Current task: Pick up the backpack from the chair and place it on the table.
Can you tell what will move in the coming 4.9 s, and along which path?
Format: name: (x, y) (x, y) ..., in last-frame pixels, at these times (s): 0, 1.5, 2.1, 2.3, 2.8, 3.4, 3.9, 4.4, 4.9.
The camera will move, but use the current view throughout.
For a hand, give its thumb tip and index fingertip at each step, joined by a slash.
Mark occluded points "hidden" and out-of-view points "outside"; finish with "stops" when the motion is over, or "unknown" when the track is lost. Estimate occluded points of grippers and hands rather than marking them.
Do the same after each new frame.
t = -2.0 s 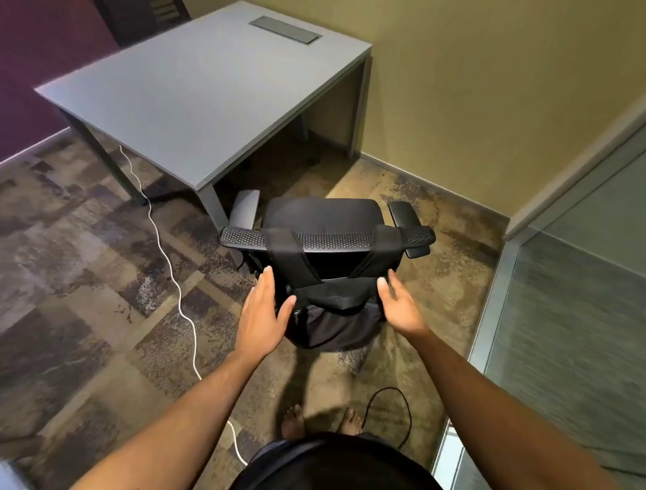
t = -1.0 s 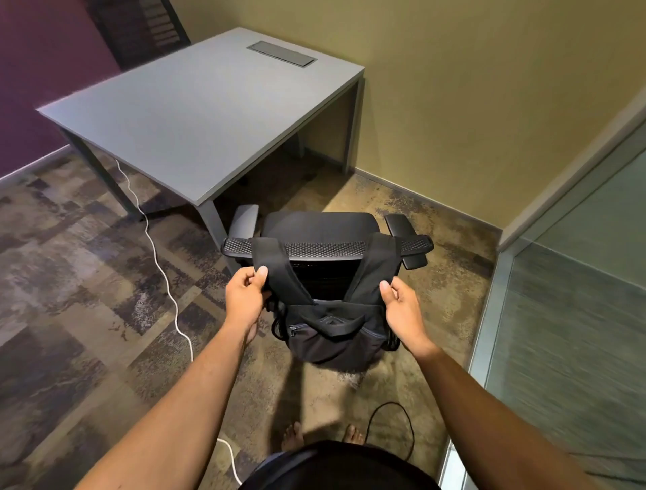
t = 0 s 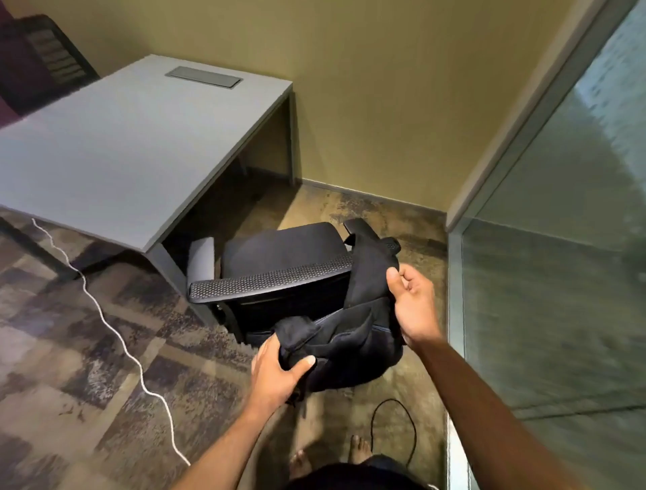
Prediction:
black backpack: (343, 346) (519, 219) (473, 166) (464, 143) (436, 99) (385, 60) (331, 21) (292, 3) outside
left hand: (311, 355)/(293, 336) (498, 178)/(506, 175) (455, 133)/(461, 132) (442, 115)/(447, 111) (405, 77)/(407, 75) (350, 45)/(352, 42) (293, 4)/outside outside outside
right hand: (387, 270)/(398, 293) (565, 207)/(563, 202) (505, 155)/(508, 143) (486, 131)/(494, 120) (444, 81)/(450, 72) (382, 41)/(386, 32) (327, 1)/outside outside outside

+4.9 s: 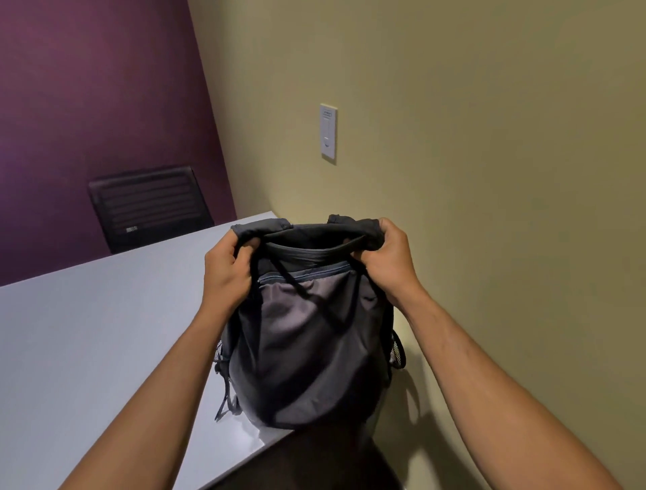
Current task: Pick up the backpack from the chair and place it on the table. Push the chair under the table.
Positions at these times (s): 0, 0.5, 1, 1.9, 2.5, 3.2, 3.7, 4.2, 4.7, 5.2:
black backpack: (308, 323) (314, 275) (333, 275) (341, 268) (279, 325) stops
left hand: (254, 239)/(264, 228) (290, 189)/(299, 185) (330, 192)/(328, 187) (289, 261)/(281, 252) (175, 347)/(149, 336) outside outside unknown
right hand: (349, 249)/(357, 233) (355, 224)/(364, 211) (379, 230)/(403, 220) (319, 282)/(329, 248) (228, 318)/(241, 287) outside outside unknown

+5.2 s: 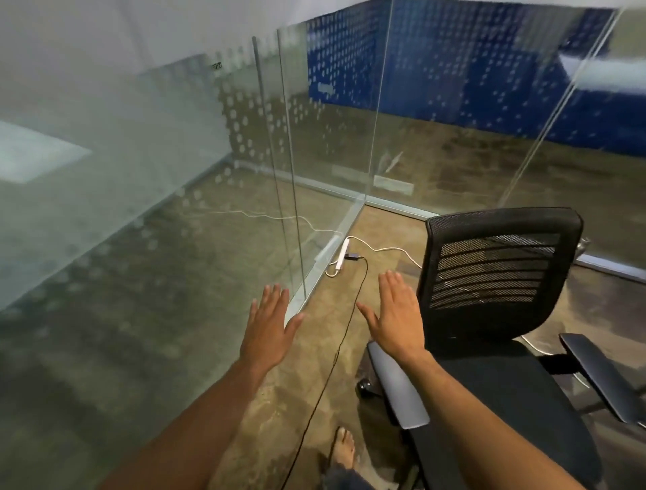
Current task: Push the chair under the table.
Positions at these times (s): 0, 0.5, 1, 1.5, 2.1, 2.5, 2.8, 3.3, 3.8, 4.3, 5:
left hand: (301, 311)/(284, 287) (312, 237)/(294, 224) (322, 202)/(308, 192) (332, 169)/(324, 156) (376, 146)/(371, 136) (414, 138)/(411, 130) (443, 144)/(443, 136) (499, 154)/(515, 148) (557, 183)/(587, 188) (562, 215)/(597, 229) (549, 223)/(579, 248)
right hand: (359, 300)/(382, 275) (362, 234)/(380, 216) (358, 204)/(377, 193) (357, 165)/(379, 163) (402, 144)/(421, 144) (444, 135)/(464, 138) (476, 136)/(500, 140) (528, 148)/(559, 155) (581, 196)/(614, 218) (547, 251)/(563, 281) (504, 240)/(507, 273)

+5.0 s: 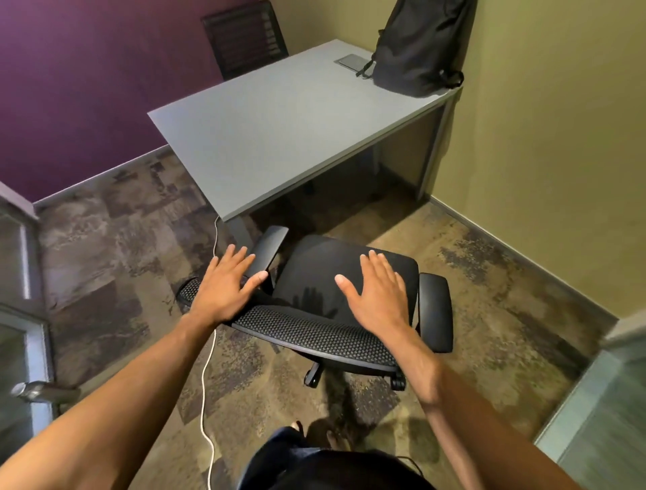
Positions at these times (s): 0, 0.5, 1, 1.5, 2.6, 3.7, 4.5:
black mesh office chair: (328, 308) (321, 313) (318, 316) (314, 303) (362, 218) (356, 151) (370, 125)
left hand: (263, 271)/(251, 252) (253, 289)/(252, 294) (237, 297)/(242, 303) (243, 284)/(245, 291) (326, 207)/(324, 224) (336, 136)/(333, 153) (357, 113)/(353, 131)
right hand: (341, 274)/(365, 252) (325, 308)/(343, 296) (328, 327)/(343, 343) (338, 306)/(351, 325) (409, 184)/(416, 200) (392, 113)/(403, 124) (395, 91)/(404, 101)

